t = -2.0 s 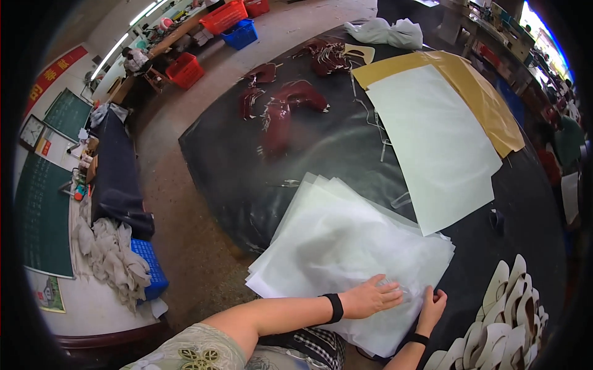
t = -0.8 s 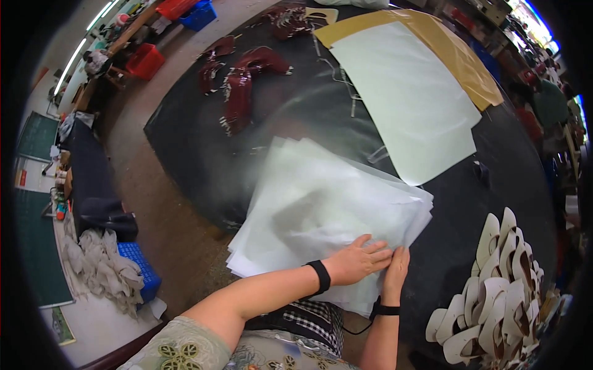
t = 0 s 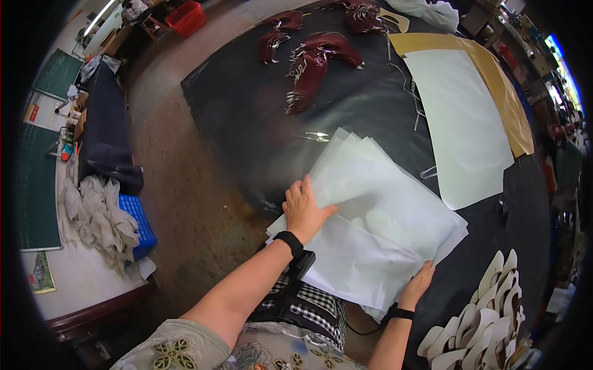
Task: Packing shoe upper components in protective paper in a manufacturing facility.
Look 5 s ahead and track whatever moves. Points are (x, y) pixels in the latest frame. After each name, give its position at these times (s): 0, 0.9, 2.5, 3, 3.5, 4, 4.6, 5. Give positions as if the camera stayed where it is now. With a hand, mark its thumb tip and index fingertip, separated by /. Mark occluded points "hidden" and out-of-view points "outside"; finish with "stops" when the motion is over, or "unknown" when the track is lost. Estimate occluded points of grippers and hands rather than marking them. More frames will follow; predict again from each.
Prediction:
stack of white tissue paper: (371, 222) (379, 228) (212, 196) (170, 170) (165, 124) (177, 88) (206, 83) (226, 85)
left hand: (334, 210)/(306, 177) (324, 202)/(312, 196) (164, 202)/(161, 198) (136, 183)/(134, 180) (135, 139)/(134, 137) (153, 91)/(152, 89) (188, 69)/(187, 67) (213, 65)/(213, 62)
right hand: (430, 263)/(423, 259) (429, 262)/(425, 258) (254, 192)/(271, 186) (191, 156)/(209, 152) (183, 110)/(199, 108) (193, 86)/(207, 86) (225, 92)/(238, 96) (241, 107)/(257, 120)

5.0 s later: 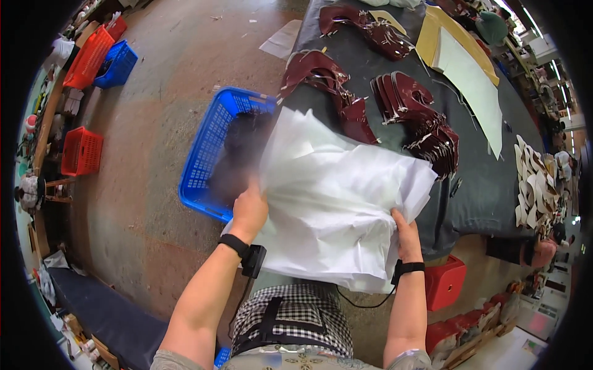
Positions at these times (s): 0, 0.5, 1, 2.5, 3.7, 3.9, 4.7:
stack of white tissue paper: (334, 203) (359, 205) (370, 197) (412, 204) (354, 212) (372, 203) (379, 205)
left hand: (265, 191)/(256, 186) (278, 195)/(268, 191) (275, 194)/(258, 189) (363, 246)/(374, 217) (289, 202)/(268, 186) (334, 212)/(320, 185) (356, 250)/(351, 212)
right hand: (394, 213)/(394, 207) (398, 217)/(399, 210) (392, 216)/(393, 210) (380, 215)/(380, 213) (393, 212)/(390, 206) (393, 212)/(393, 206) (406, 215)/(404, 205)

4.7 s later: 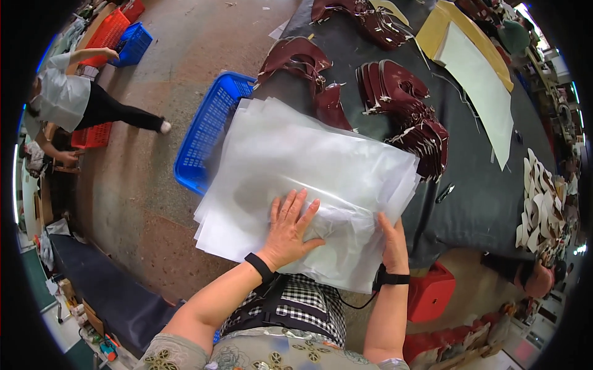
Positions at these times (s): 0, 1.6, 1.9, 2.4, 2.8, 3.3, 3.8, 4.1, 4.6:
stack of white tissue paper: (308, 192) (317, 189) (313, 194) (353, 198) (319, 205) (305, 206) stops
left hand: (320, 243)/(316, 202) (318, 245)/(309, 218) (307, 261)/(299, 241) (325, 266)/(316, 253) (379, 317)/(369, 302) (376, 331)/(365, 318) (390, 317)/(378, 306) (393, 307)/(379, 294) (378, 313)/(365, 304)
right hand: (380, 215)/(384, 203) (351, 240)/(362, 200) (354, 238)/(367, 196) (385, 231)/(396, 193) (369, 241)/(377, 204) (379, 228)/(385, 193) (415, 231)/(415, 210) (423, 245)/(419, 236) (422, 267)/(415, 261)

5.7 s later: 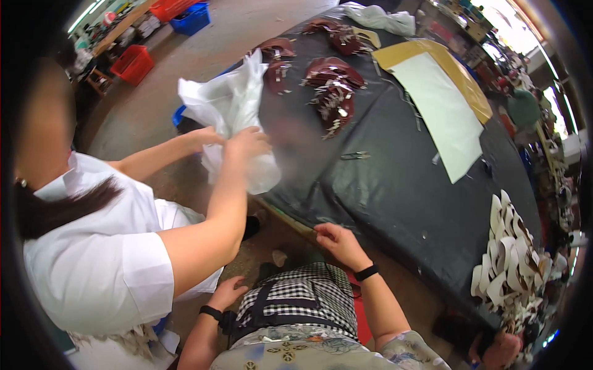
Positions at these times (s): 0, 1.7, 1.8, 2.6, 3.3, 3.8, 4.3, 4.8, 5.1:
long white tying strip: hidden (412, 153) (410, 152) (395, 166) (368, 175) (346, 175) (313, 97) hidden hidden
black thread snips: (355, 155) (355, 155) (355, 155) (355, 155) (355, 155) (355, 155) (355, 155) (359, 164) (389, 174)
left hand: (247, 289)/(243, 277) (376, 192)/(376, 199) (372, 190)/(373, 198) (359, 190)/(361, 196) (309, 216)/(312, 222) (267, 225)/(267, 223) (255, 286)/(254, 285) (281, 267)/(277, 264) (279, 273)/(275, 270)
right hand: (319, 238)/(317, 229) (364, 208)/(363, 209) (367, 209)/(367, 206) (361, 198)/(354, 208) (345, 228)/(342, 227) (389, 178)/(388, 180) (383, 165)/(382, 160) (363, 171)/(365, 162) (395, 183)/(397, 173)

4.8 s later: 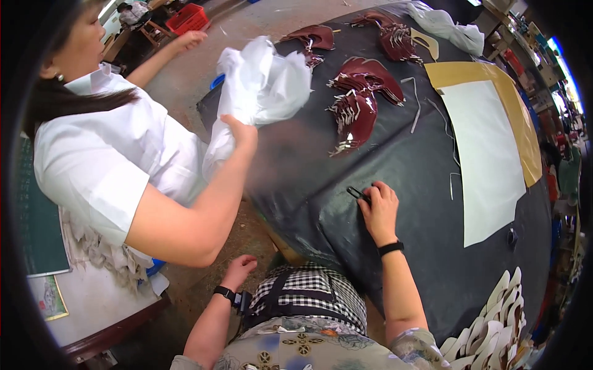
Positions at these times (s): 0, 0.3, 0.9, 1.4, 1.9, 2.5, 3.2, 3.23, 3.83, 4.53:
black thread snips: (359, 195) (391, 215) (392, 216) (390, 216) (390, 215) (393, 216) (393, 216) (392, 216) (392, 216) hidden
right hand: (365, 202)/(370, 192) (397, 225)/(404, 215) (401, 229)/(407, 222) stops

